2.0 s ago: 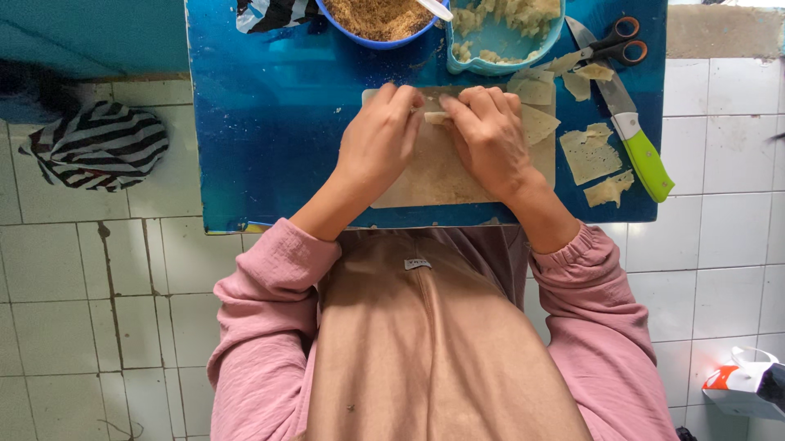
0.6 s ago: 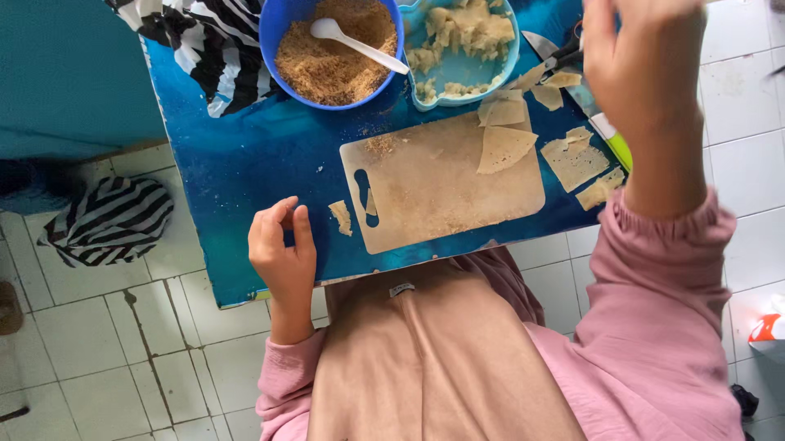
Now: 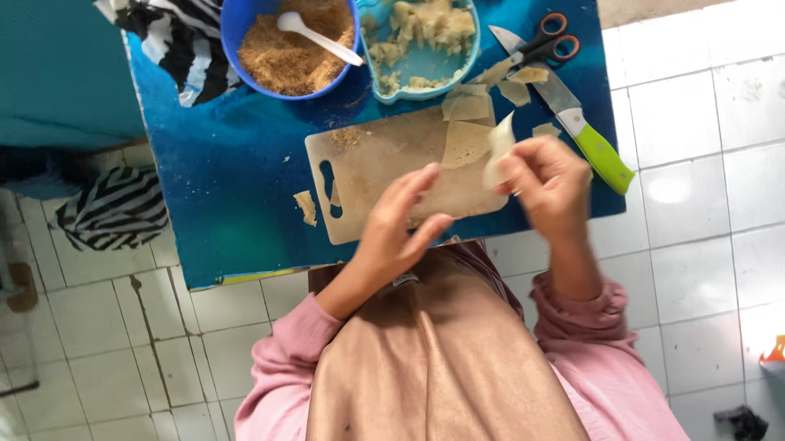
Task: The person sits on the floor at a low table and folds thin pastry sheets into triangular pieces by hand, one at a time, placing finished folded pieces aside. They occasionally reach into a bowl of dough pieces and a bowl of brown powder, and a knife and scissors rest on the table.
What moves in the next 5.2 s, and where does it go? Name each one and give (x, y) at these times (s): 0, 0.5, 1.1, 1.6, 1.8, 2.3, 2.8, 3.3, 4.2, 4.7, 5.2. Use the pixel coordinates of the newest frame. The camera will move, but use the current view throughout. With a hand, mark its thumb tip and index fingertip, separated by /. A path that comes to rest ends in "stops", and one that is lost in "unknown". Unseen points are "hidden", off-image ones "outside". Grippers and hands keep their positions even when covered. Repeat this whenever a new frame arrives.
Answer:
wide thin pastry sheet: (499, 153) (424, 180) (397, 195) (398, 184) (396, 183) (393, 186) (404, 174) stops
small pastry strip: (466, 107) (466, 107) (466, 107) (466, 107) (466, 107) (461, 116) (456, 125) (386, 201) (395, 183) (392, 170) (394, 168)
pale torn pastry scrap: (469, 93) (469, 93) (469, 93) (469, 93) (469, 93) (514, 163) (503, 163) (490, 162) stops
left hand: (437, 215)/(428, 171) (411, 185)/(421, 179) (384, 189)/(380, 178) (378, 183)/(372, 170) (377, 181)/(369, 168) (370, 187)/(360, 170) (400, 197)/(410, 186) (396, 202)/(396, 185) (394, 184)/(391, 181) (394, 182)/(360, 153) (392, 184)/(397, 162)
right hand: (506, 159)/(506, 159) (440, 194)/(444, 155) (421, 192)/(415, 173) (478, 144)/(481, 145) (493, 111)/(495, 98) (538, 136)/(543, 130) (478, 143)/(482, 142) (411, 201)/(412, 183) (415, 179)/(417, 170) (428, 110)/(423, 78) (406, 86)/(400, 70)

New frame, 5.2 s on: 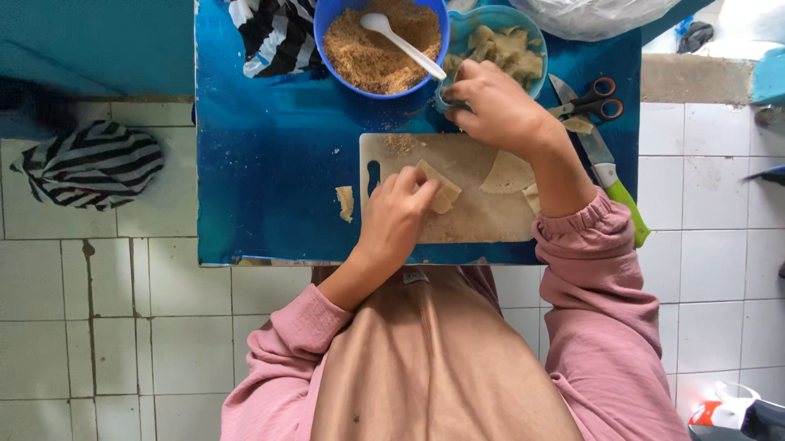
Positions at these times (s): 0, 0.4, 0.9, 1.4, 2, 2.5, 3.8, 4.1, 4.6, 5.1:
small pastry strip: (440, 189) (447, 188) (450, 192) (436, 185) (445, 191) (444, 205) (440, 192) hidden hidden hidden
left hand: (426, 203)/(437, 183) (426, 199)/(442, 183) (432, 200)/(443, 193) (435, 182)/(438, 170) (439, 183)/(449, 165) (443, 190)/(452, 178) (450, 196)/(445, 187) (451, 196)/(446, 184) (456, 192)/(449, 181) (436, 175)/(440, 168)
right hand: (453, 116)/(449, 100) (460, 112)/(457, 96) (461, 109)/(457, 93) (494, 193)/(477, 187) (461, 191)/(475, 159) (447, 213)/(500, 154) (469, 235)/(444, 211) (477, 243)/(451, 227) (484, 251)/(455, 231) (527, 143)/(555, 101)

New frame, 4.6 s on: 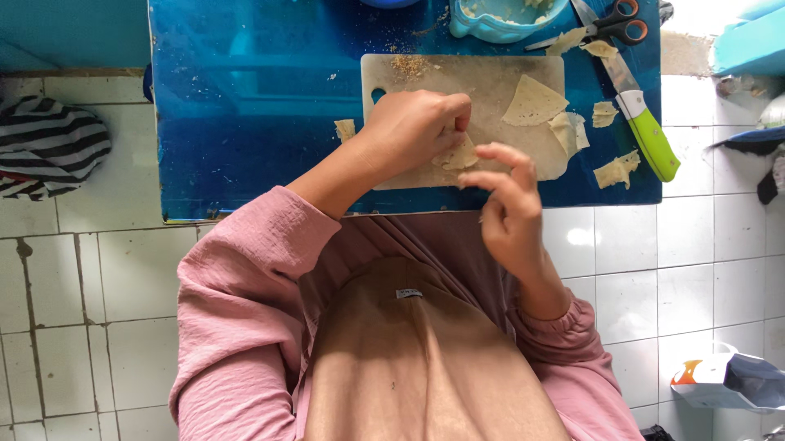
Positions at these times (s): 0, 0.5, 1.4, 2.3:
wide thin pastry sheet: (459, 156) (459, 156) (459, 156) (442, 148)
small pastry strip: hidden hidden (435, 93) (435, 153)
left hand: (463, 137)/(455, 124) (443, 113)/(446, 108) (430, 89)/(433, 75) (423, 152)/(424, 149)
right hand: (499, 199)/(468, 176) (544, 72)/(579, 14) (509, 27)/(498, 25) (483, 174)/(464, 167)

